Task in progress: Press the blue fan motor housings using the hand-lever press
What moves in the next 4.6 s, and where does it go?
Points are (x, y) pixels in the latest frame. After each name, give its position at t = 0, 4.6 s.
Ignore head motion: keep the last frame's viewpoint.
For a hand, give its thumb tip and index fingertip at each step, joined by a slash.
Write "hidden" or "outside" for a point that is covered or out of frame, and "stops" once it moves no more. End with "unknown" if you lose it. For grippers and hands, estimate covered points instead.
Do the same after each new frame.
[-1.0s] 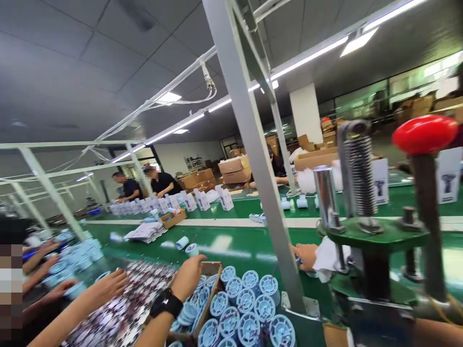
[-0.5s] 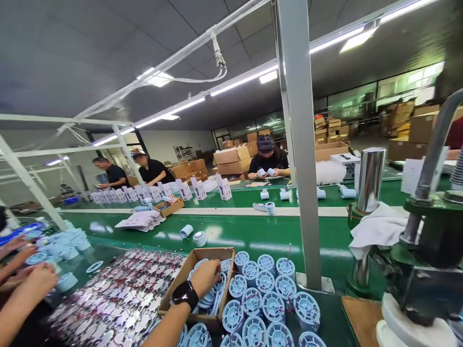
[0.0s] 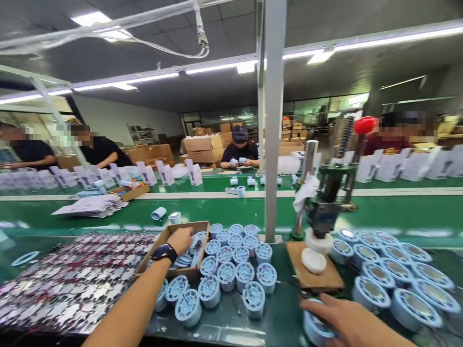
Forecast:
press lever with red knob: (360, 147) (434, 186)
blue fan motor housing: (317, 323) (317, 255)
left hand: (200, 238)/(195, 238) (329, 257)/(309, 228)
right hand: (318, 326)/(301, 301) (450, 182)/(442, 162)

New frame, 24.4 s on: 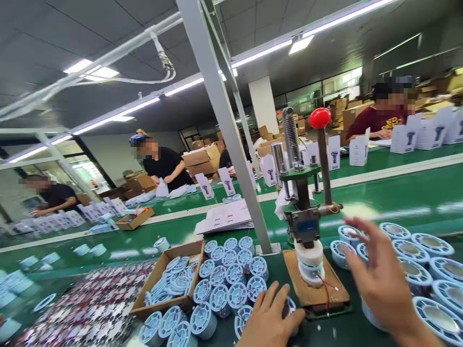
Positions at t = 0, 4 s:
blue fan motor housing: (287, 313) (297, 299)
left hand: (297, 336)/(307, 315) (305, 303)/(289, 279)
right hand: (339, 240)/(348, 211) (316, 113)/(309, 102)

